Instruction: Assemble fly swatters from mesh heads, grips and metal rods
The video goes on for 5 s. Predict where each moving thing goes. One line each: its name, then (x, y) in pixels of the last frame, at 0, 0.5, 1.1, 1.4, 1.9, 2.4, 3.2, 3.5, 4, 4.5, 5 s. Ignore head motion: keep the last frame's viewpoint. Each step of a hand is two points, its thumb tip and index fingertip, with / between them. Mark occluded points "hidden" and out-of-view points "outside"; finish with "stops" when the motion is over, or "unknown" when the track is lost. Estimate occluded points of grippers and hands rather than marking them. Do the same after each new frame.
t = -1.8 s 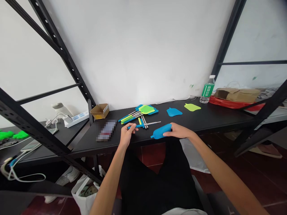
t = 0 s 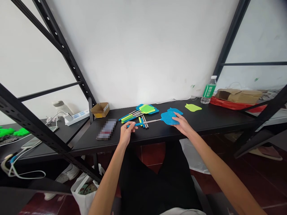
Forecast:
left hand: (135, 123)/(136, 124) (135, 123)/(135, 124) (135, 122)/(135, 124) (135, 122)/(135, 124) (134, 122)/(136, 124) (132, 121)/(134, 123) (130, 120)/(132, 122) (130, 120)/(131, 122) (128, 120)/(129, 121) stops

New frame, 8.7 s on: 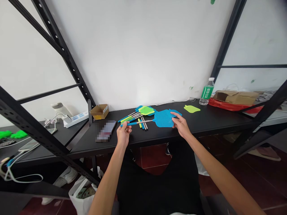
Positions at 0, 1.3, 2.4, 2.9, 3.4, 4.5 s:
right hand: (172, 118)/(170, 113) (171, 119)/(171, 117) (170, 119)/(173, 127) (172, 120)/(171, 113) (171, 120)/(170, 117) (172, 119)/(170, 111)

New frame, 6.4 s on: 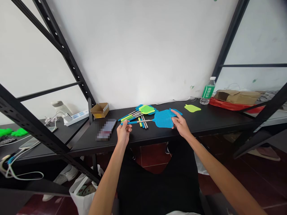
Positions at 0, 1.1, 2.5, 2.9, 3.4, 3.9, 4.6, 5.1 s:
right hand: (172, 118)/(171, 111) (169, 121)/(173, 128) (169, 122)/(171, 128) (168, 122)/(168, 122) (172, 119)/(170, 111) (171, 120)/(167, 119) (172, 119)/(171, 111) (172, 119)/(169, 114)

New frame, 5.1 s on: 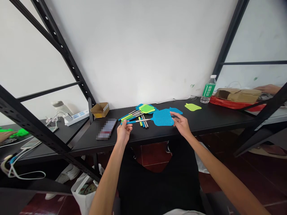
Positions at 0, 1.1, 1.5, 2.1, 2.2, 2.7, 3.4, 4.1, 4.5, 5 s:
blue mesh swatter head: (163, 118) (151, 106) (146, 102) (144, 106) stops
metal rod with blue grip: (136, 121) (145, 124) (129, 113) stops
left hand: (126, 119)/(128, 121) (139, 129)/(139, 125) (126, 118)/(126, 116) (127, 116)/(127, 115) (128, 116)/(128, 115) (144, 123)/(142, 117) (150, 125)/(147, 120) (150, 125)/(146, 119) (146, 126)/(147, 120) (147, 124)/(145, 119)

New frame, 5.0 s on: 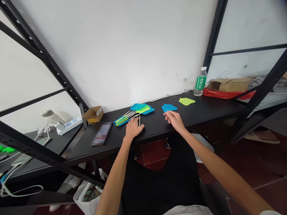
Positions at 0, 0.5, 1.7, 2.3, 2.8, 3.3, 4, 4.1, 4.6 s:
telescopic metal rod with grip: (139, 121) (140, 121) (142, 125) (145, 125) (146, 127) stops
left hand: (142, 125)/(140, 119) (143, 121)/(141, 116) (140, 129)/(138, 123) (139, 129)/(141, 125) (139, 130)/(142, 128) (139, 130)/(142, 127) (140, 129)/(142, 129) stops
right hand: (167, 112)/(164, 116) (167, 112)/(164, 116) (162, 119)/(159, 121) (160, 123)/(155, 118) (159, 124)/(155, 122) (158, 123)/(159, 126) (161, 120)/(158, 122) (161, 119)/(158, 121) (161, 120)/(159, 120)

